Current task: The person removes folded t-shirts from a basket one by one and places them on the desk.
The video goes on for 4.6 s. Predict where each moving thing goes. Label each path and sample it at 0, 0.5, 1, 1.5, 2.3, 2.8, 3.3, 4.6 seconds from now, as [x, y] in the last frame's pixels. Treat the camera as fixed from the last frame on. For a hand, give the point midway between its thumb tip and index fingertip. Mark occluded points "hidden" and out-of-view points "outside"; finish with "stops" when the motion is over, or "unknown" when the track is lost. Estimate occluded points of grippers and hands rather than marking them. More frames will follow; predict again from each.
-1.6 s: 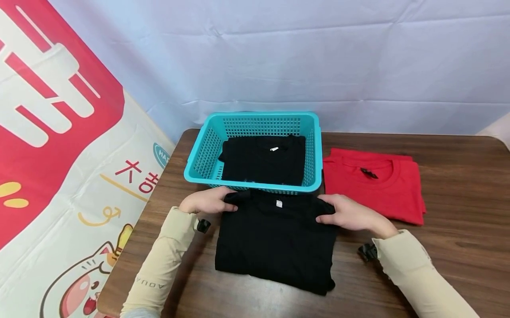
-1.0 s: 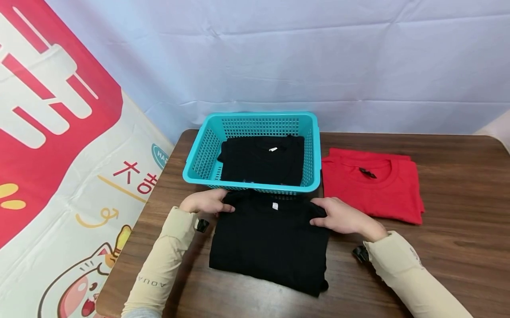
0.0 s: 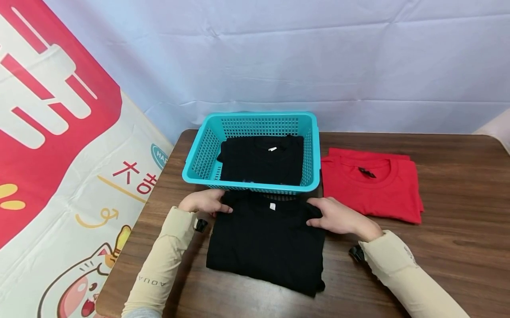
left hand: [238, 206] [238, 204] [226, 203] [194, 191] [217, 156] [233, 163] [235, 165] [235, 160]
right hand: [310, 215] [310, 214] [312, 209] [328, 170] [292, 169] [289, 168] [286, 174] [280, 177]

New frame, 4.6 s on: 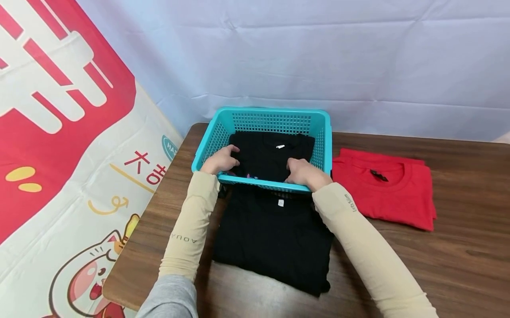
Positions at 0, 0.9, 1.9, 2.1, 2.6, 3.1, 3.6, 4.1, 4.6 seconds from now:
right hand: [291, 175] [296, 173] [292, 174] [293, 170] [288, 171] [293, 166] [296, 155] [293, 155] [303, 152]

